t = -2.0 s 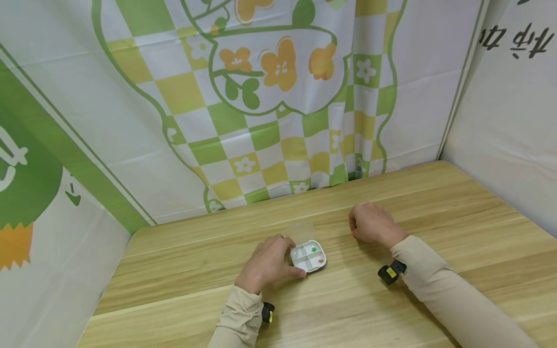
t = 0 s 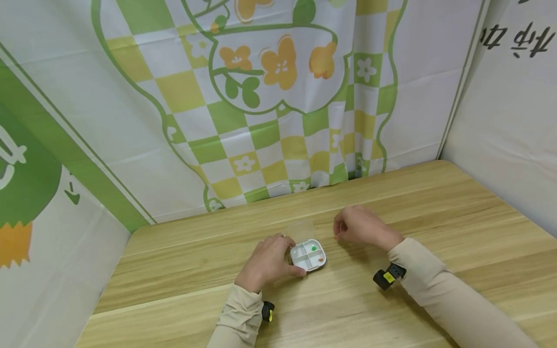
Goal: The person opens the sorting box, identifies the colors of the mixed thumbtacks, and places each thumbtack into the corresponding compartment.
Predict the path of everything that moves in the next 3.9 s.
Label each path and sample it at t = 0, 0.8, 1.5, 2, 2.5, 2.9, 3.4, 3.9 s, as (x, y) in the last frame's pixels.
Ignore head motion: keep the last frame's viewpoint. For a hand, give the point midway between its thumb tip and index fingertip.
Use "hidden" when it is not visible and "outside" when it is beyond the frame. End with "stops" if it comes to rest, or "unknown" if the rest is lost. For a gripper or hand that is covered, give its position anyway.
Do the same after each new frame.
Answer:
orange thumbtack: (335, 238) (324, 249) (319, 253) (317, 257) stops
right hand: (330, 234) (317, 246) (314, 250) (314, 250) (315, 248) (316, 248) (323, 242) (331, 230)

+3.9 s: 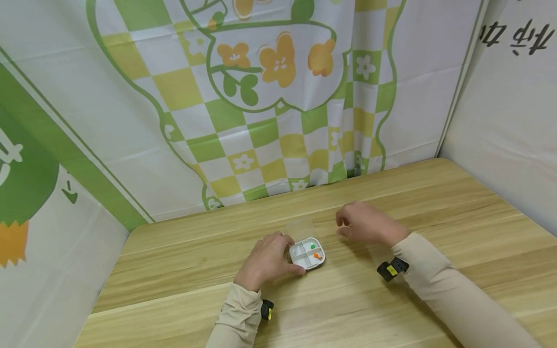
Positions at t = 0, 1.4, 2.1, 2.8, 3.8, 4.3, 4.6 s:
right hand: (330, 228) (346, 222) stops

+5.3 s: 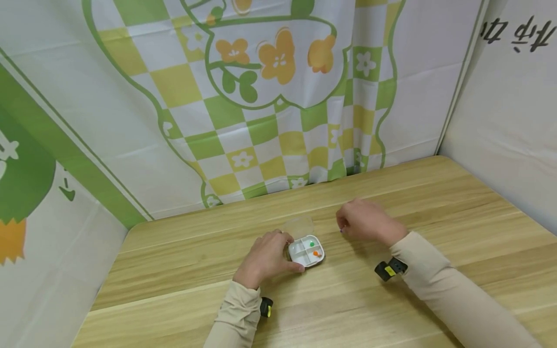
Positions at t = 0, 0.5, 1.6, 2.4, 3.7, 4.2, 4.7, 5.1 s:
purple thumbtack: (340, 231) (333, 237) (314, 245) (306, 253) (304, 256) stops
right hand: (336, 228) (327, 233) (309, 245) (301, 250) (297, 255) (298, 253) (304, 246) (311, 239)

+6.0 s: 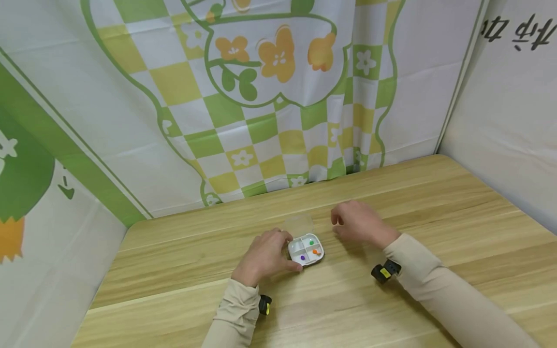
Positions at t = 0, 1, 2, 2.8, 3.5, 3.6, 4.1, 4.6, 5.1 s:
right hand: (327, 226) (336, 217) (341, 221) (341, 220) (341, 220) (342, 219) (341, 218) (337, 217) (334, 214)

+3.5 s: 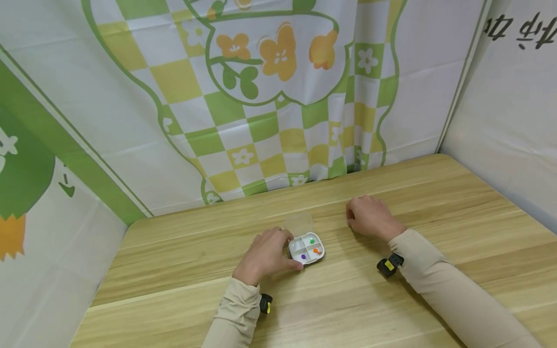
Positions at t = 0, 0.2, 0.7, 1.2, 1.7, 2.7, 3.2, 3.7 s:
white thumbtack: hidden hidden (347, 219) (345, 218) (343, 215) (324, 223) (317, 227) (313, 233)
right hand: (342, 219) (342, 219) (341, 217) (337, 217) (335, 213) (317, 223) (311, 227) (309, 232)

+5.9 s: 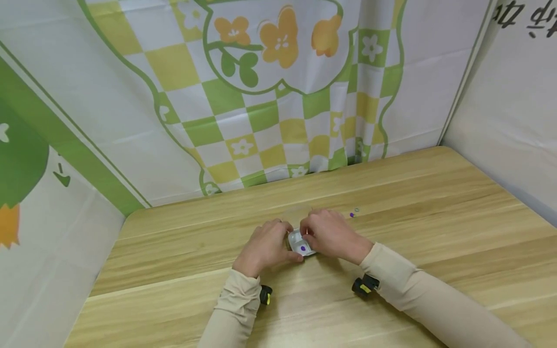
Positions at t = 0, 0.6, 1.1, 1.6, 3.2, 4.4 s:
right hand: (297, 235) (295, 236) (295, 235) (295, 235) (315, 218) unknown

